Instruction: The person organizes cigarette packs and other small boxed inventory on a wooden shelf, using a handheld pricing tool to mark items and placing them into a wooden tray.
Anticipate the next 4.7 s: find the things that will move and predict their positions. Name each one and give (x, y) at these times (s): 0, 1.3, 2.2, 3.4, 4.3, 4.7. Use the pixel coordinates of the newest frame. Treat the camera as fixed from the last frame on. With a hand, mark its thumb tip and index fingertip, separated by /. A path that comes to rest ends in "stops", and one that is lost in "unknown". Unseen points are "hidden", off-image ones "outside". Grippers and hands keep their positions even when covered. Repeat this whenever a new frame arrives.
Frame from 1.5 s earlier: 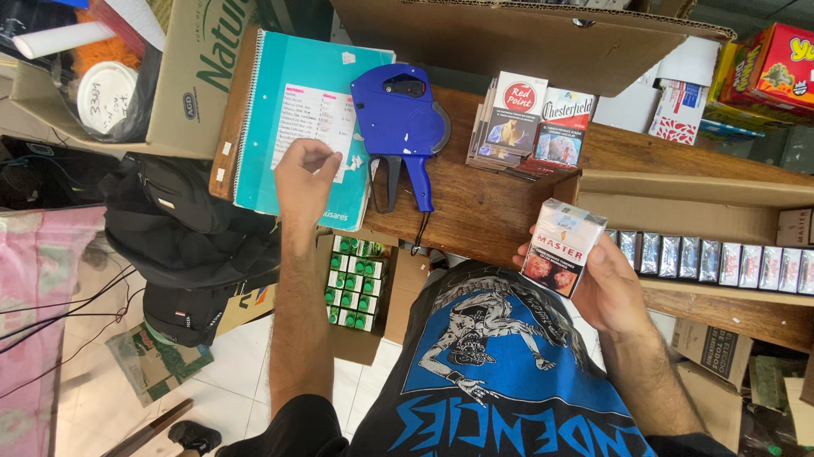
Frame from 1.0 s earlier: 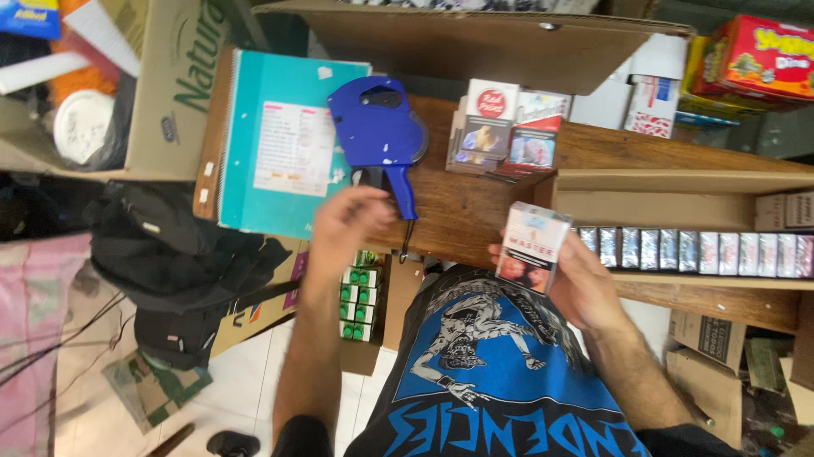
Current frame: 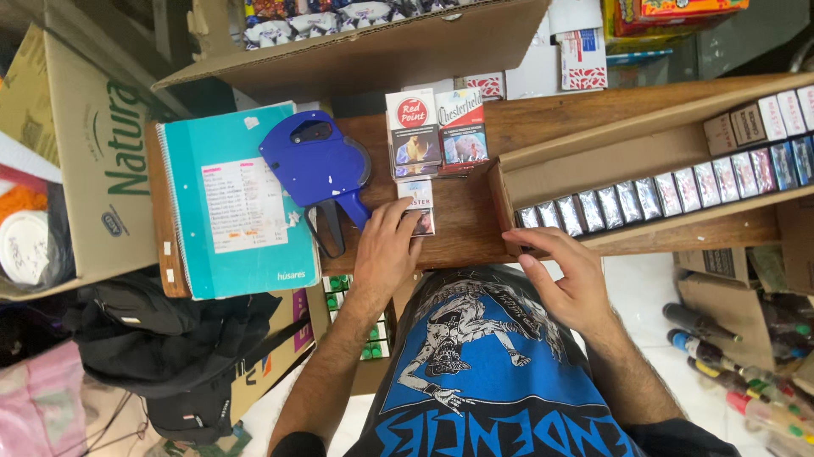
white Master cigarette pack: (749, 124) (745, 118) (742, 183) (554, 298) (570, 286) (567, 282)
left hand: (419, 239)/(418, 214) (737, 120)/(746, 122) (719, 220)/(752, 207) (554, 306)/(554, 297) (569, 274)/(571, 267) (558, 263)/(552, 271)
right hand: (519, 257)/(511, 233) (738, 226)/(727, 205) (805, 206)/(722, 149) (567, 280)/(531, 244) (581, 265)/(541, 237) (576, 262)/(537, 242)

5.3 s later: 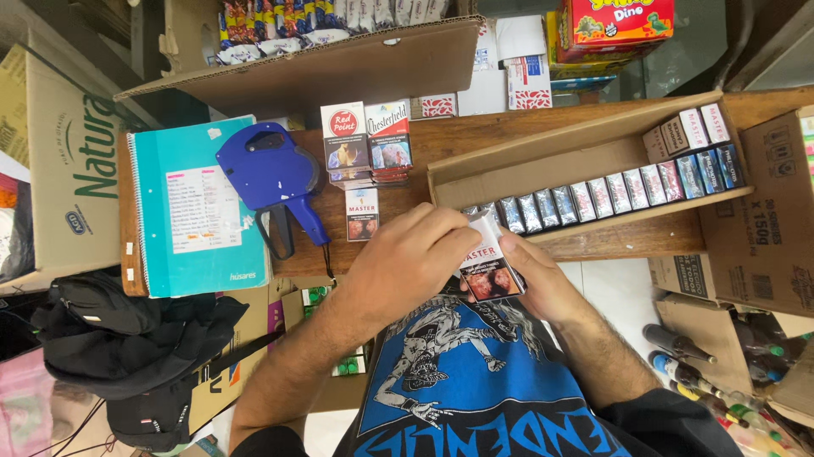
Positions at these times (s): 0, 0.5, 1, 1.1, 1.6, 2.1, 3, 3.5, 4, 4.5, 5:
white Master cigarette pack: (486, 260) (494, 260) (494, 259) (479, 264) (428, 280) (397, 250) (394, 212) (376, 212) (364, 211) stops
left hand: (470, 237)/(471, 242) (464, 251)/(470, 253) (351, 241)/(347, 234) (304, 235)/(304, 232) (230, 236)/(216, 228) (298, 247)/(285, 229) (395, 256)/(380, 230) (373, 248)/(358, 222) (346, 222)/(330, 188) (354, 178)/(353, 136) (353, 183)/(339, 139)
right hand: (506, 242)/(475, 223) (514, 236)/(474, 237) (516, 231)/(467, 238) (497, 239)/(450, 247) (439, 261)/(407, 250) (406, 236)/(385, 227) (389, 234)/(406, 207) (379, 245)/(392, 207) (392, 231)/(390, 195) (407, 172)/(417, 117) (412, 178)/(424, 123)

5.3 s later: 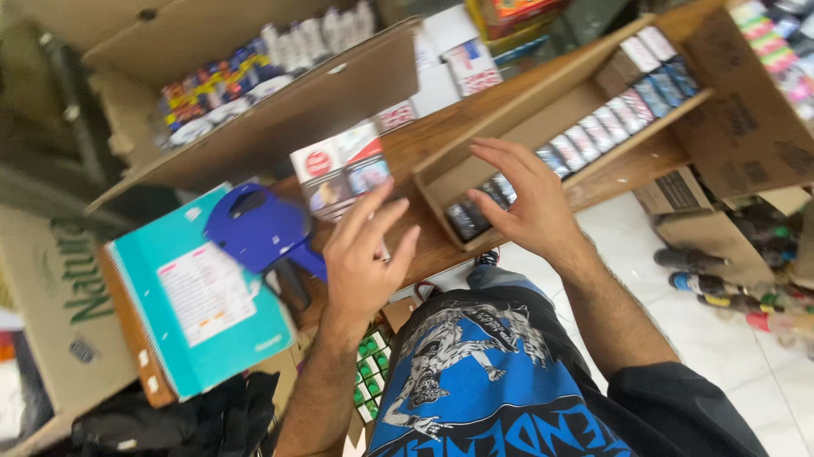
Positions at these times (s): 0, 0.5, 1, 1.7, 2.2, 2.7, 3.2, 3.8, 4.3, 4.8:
white Master cigarette pack: (630, 62) (630, 62) (613, 69) (639, 112) (607, 156) (543, 226) (513, 244) (503, 229) (502, 212) (501, 198)
left hand: (414, 223)/(405, 199) (575, 162)/(582, 140) (605, 78)/(619, 70) (654, 142)/(662, 129) (632, 153)/(623, 136) (542, 243)/(541, 241) (511, 273)/(510, 272) (490, 239)/(486, 238) (495, 224)/(487, 218) (493, 227)/(491, 224)
right hand: (469, 193)/(470, 147) (618, 145)/(626, 112) (647, 129)/(646, 106) (656, 141)/(612, 115) (611, 193)/(583, 152) (549, 262)/(528, 236) (516, 281)/(502, 253) (510, 262)/(493, 230) (510, 249)/(491, 215) (513, 227)/(494, 200)

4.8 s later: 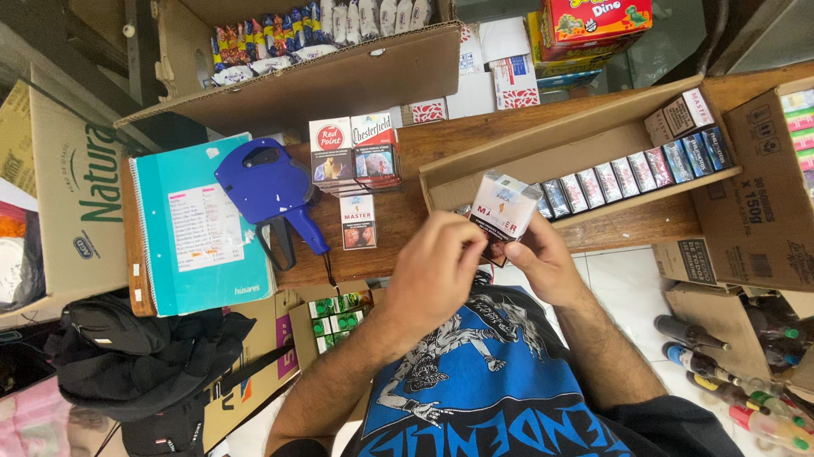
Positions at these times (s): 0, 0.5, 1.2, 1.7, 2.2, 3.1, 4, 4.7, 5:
white Master cigarette pack: (500, 216) (491, 217) (492, 218) (487, 213) (480, 222) (478, 219) (484, 239) (398, 253) (398, 249)
left hand: (480, 241)/(478, 238) (491, 238)/(477, 222) (475, 227)/(478, 223) (482, 229)/(473, 221) (465, 226)/(463, 226) (468, 234)/(470, 233) (345, 248)/(339, 251) (220, 260)/(215, 253) (219, 254)/(218, 251)
right hand: (506, 247)/(496, 216) (496, 253)/(486, 212) (494, 254)/(481, 218) (490, 250)/(478, 216) (485, 262)/(472, 235) (482, 252)/(473, 219) (501, 265)/(484, 223) (409, 269)/(396, 237) (406, 261)/(397, 228)

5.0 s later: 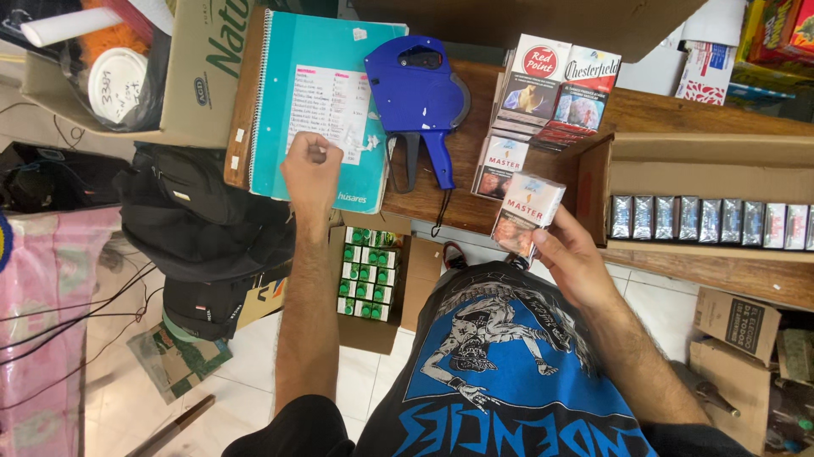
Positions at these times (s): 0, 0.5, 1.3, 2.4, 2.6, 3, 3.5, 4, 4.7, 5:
white Master cigarette pack: (527, 216) (529, 204) (530, 206) (525, 198) (520, 190) (510, 173) (499, 168) (508, 171) stops
left hand: (327, 152)/(327, 149) (341, 152)/(337, 148) (341, 152)/(329, 143) (334, 159)/(338, 138) (343, 162)/(340, 153) (331, 159)/(323, 172) (332, 159)/(327, 170) (366, 169)/(352, 158) (728, 263)/(743, 246) outside
right hand: (536, 232)/(531, 193) (536, 220)/(534, 185) (537, 222)/(536, 188) (534, 215)/(531, 185) (536, 202)/(528, 180) (522, 187)/(544, 164) (508, 187)/(532, 160) (526, 245)/(547, 203) (752, 283)/(774, 253) outside

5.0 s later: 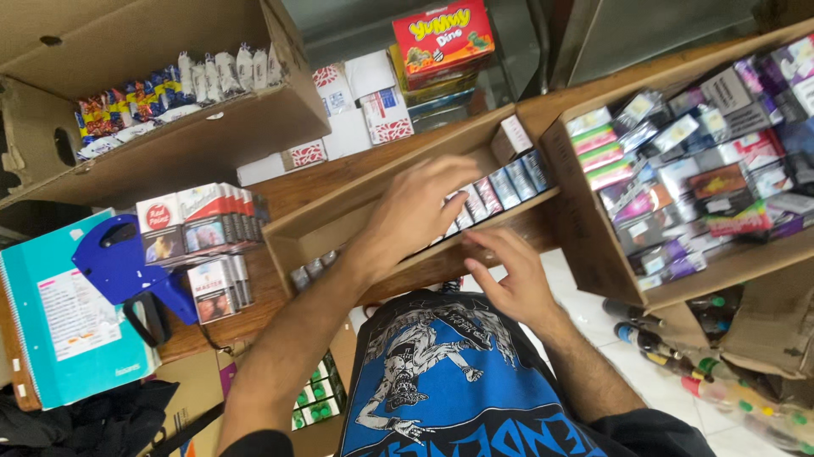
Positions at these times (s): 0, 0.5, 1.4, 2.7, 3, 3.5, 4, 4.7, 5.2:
white Master cigarette pack: (511, 138) (504, 131) (464, 213) (308, 340) (310, 333) (321, 323) (327, 320) (327, 322) (357, 295)
left hand: (464, 193)/(479, 177) (518, 144)/(517, 139) (473, 254)/(463, 250) (247, 361)/(240, 344) (252, 355)/(256, 339) (268, 334)/(267, 323) (272, 327)/(271, 318) (269, 332)/(276, 326) (203, 342)/(211, 349)
right hand: (466, 261)/(464, 232) (486, 246)/(479, 220) (490, 226)/(461, 188) (293, 373)/(289, 313) (294, 363)/(281, 308) (304, 344)/(292, 298) (313, 339)/(299, 292) (316, 343)/(302, 299) (344, 316)/(339, 272)

